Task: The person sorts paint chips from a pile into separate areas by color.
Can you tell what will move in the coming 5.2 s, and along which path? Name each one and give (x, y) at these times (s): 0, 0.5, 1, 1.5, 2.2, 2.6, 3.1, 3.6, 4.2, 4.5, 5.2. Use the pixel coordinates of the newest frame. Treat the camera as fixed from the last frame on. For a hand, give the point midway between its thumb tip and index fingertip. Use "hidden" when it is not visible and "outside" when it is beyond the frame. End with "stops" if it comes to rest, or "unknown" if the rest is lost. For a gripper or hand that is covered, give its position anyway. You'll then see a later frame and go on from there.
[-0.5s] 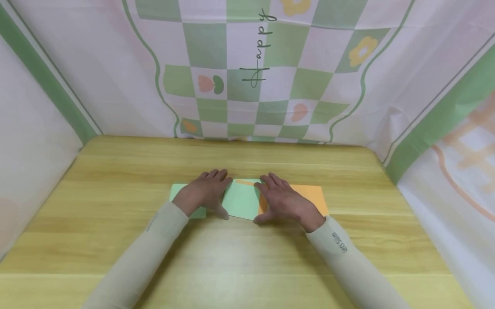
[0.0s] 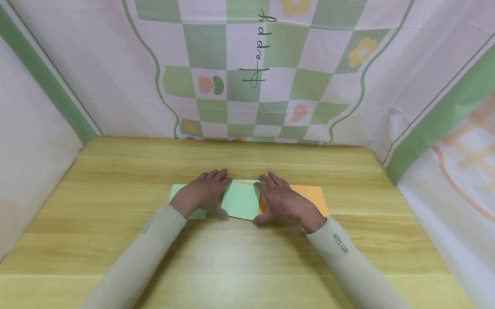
green paint chip: (241, 200) (233, 200) (218, 198) (204, 197) (191, 199) (187, 199) stops
right hand: (264, 203) (258, 202) (245, 200) (231, 199) (217, 201) (212, 201) (212, 201) (212, 201) (212, 200) (215, 199) (240, 197)

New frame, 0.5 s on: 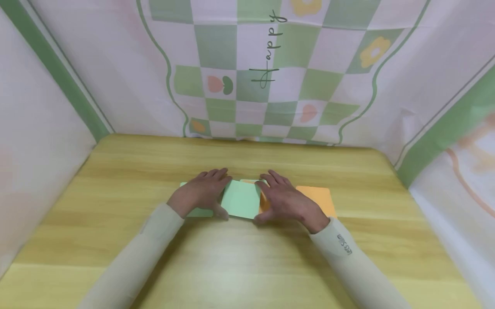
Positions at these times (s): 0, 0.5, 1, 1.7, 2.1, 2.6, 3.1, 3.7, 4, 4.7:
green paint chip: (241, 199) (225, 197) (212, 196) (198, 197) (195, 197) stops
right hand: (265, 202) (252, 199) (238, 199) (224, 200) (220, 200) (220, 200) (220, 200) (220, 199) (223, 198) (248, 196)

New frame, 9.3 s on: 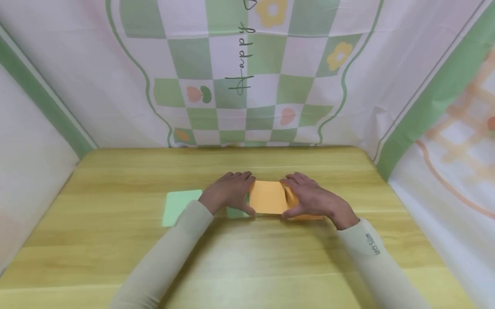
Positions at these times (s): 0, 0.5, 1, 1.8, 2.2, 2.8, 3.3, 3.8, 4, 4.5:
orange paint chip: (268, 197) (280, 199) (293, 200) (302, 203) stops
left hand: (265, 199) (277, 204) (289, 207) (297, 208) (298, 207) (295, 204) (280, 203) (256, 200) (249, 202) (242, 201)
right hand: (293, 199) (305, 200) (317, 201) (325, 203) (326, 204) (324, 203) (310, 199) (290, 200) (284, 200) (272, 200)

